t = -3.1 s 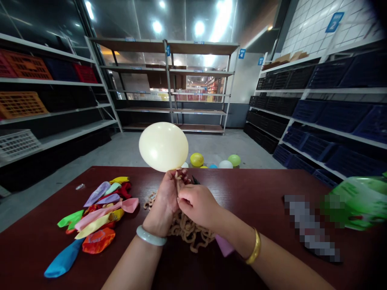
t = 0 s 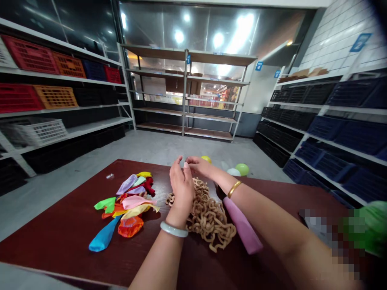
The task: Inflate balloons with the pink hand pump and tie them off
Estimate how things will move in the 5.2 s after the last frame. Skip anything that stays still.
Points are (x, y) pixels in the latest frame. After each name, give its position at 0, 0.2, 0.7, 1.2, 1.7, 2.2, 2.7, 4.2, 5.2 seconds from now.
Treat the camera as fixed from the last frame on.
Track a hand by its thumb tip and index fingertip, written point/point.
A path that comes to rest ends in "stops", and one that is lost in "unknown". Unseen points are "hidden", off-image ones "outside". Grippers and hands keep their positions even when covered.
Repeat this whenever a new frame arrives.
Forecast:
pink balloon: (186, 165) (199, 163) (216, 173) (196, 170) (198, 171) (205, 170) (205, 165) (207, 168) (170, 155)
pink hand pump: (238, 220) (238, 220) (238, 220) (252, 223) (249, 203) (249, 203) (252, 201) (257, 199) (230, 192)
left hand: (187, 166)/(185, 160) (203, 168)/(202, 170) (215, 176)/(216, 182) (195, 169)/(198, 169) (195, 168)/(200, 168) (207, 169)/(209, 171) (208, 167)/(211, 163) (217, 171)/(217, 173) (180, 162)/(183, 163)

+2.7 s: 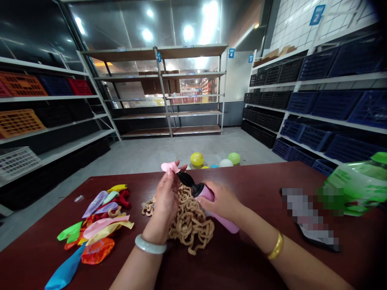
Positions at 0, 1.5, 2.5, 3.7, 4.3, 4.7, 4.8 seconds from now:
pink balloon: (169, 167) (170, 170) (133, 163) (130, 150) (157, 155) (144, 155) (131, 154)
pink hand pump: (211, 197) (210, 197) (191, 192) (193, 176) (204, 179) stops
left hand: (172, 168)/(178, 163) (182, 170)/(184, 172) (149, 169)/(151, 169) (157, 154)/(154, 157) (184, 161)/(180, 165) (170, 159)/(166, 162) (161, 158)/(156, 160)
right hand: (199, 198)/(199, 185) (199, 199)/(199, 187) (200, 200)/(193, 182) (193, 184)/(201, 178) (203, 187)/(206, 177) (207, 185)/(209, 176) (209, 186)/(210, 175)

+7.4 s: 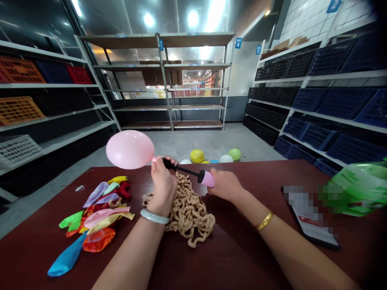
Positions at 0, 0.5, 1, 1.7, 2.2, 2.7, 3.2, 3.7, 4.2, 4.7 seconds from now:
pink balloon: (130, 150) (147, 148) (134, 146) (138, 143) (123, 146) (146, 151) (112, 151) (146, 144) (112, 152) (148, 149)
left hand: (165, 155)/(162, 160) (179, 158)/(175, 161) (157, 155)/(155, 156) (171, 156)/(167, 161) (162, 155)/(159, 160) (182, 159)/(180, 164) (156, 155)/(152, 159) (184, 161)/(181, 165) (151, 154)/(146, 158) (182, 160)/(180, 165)

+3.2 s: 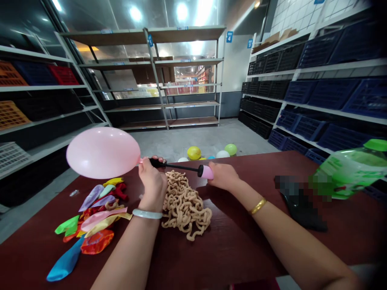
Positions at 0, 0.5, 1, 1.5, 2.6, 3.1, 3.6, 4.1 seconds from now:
pink balloon: (103, 153) (139, 144) (104, 155) (141, 150) (138, 153) (116, 149) (121, 153) (131, 151)
pink hand pump: (206, 172) (200, 175) stops
left hand: (150, 155)/(146, 159) (179, 159)/(176, 164) (145, 155)/(141, 159) (177, 159)/(175, 163) (173, 159)/(174, 163) (154, 155)/(154, 161) (162, 157)/(162, 163) (170, 159)/(171, 164)
right hand: (210, 179)/(210, 171) (202, 182)/(204, 173) (205, 182)/(207, 174) (204, 184)/(205, 175) (207, 184)/(208, 176) (204, 185)/(204, 176) (209, 185)/(209, 177) (203, 186)/(204, 176)

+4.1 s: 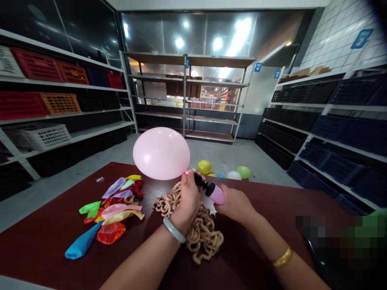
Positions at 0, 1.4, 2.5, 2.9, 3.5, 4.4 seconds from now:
pink balloon: (161, 153) (139, 149) (182, 139) (164, 144) (160, 138) (180, 137)
pink hand pump: (216, 194) (218, 195) (222, 194) (223, 195) (229, 205) (231, 221)
left hand: (192, 168)/(192, 173) (172, 160)/(170, 164) (199, 170)/(201, 173) (194, 167)/(195, 170) (181, 166)/(180, 171) (186, 161)/(185, 164)
right hand: (217, 203)/(219, 194) (221, 209)/(220, 196) (220, 207)/(219, 194) (220, 207)/(220, 194) (221, 211)/(230, 208) (222, 198)/(230, 201)

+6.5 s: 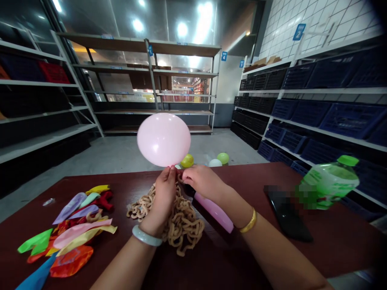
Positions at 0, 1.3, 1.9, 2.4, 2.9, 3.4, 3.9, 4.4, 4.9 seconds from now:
pink balloon: (164, 140) (186, 149) (187, 143) (194, 148) (167, 140) (173, 139) (181, 151) (186, 145) (179, 143)
tan elastic tie: (180, 175) (187, 172) (182, 169) (176, 172) (171, 168) (177, 170) (174, 172) (173, 182) (179, 171)
left hand: (177, 167)/(180, 174) (187, 171)/(184, 178) (184, 173)/(185, 178) (182, 171)/(178, 179) (177, 165)/(171, 175) (177, 166)/(173, 174) (176, 168)/(178, 174) (181, 169)/(181, 171) (181, 169)/(185, 169)
right hand: (185, 179)/(187, 185) (193, 166)/(192, 169) (180, 160)/(179, 160) (151, 158)/(150, 154) (173, 172)/(169, 177) (177, 166)/(179, 172) (178, 177)/(177, 181) (181, 173)/(179, 174) (181, 174)/(181, 172)

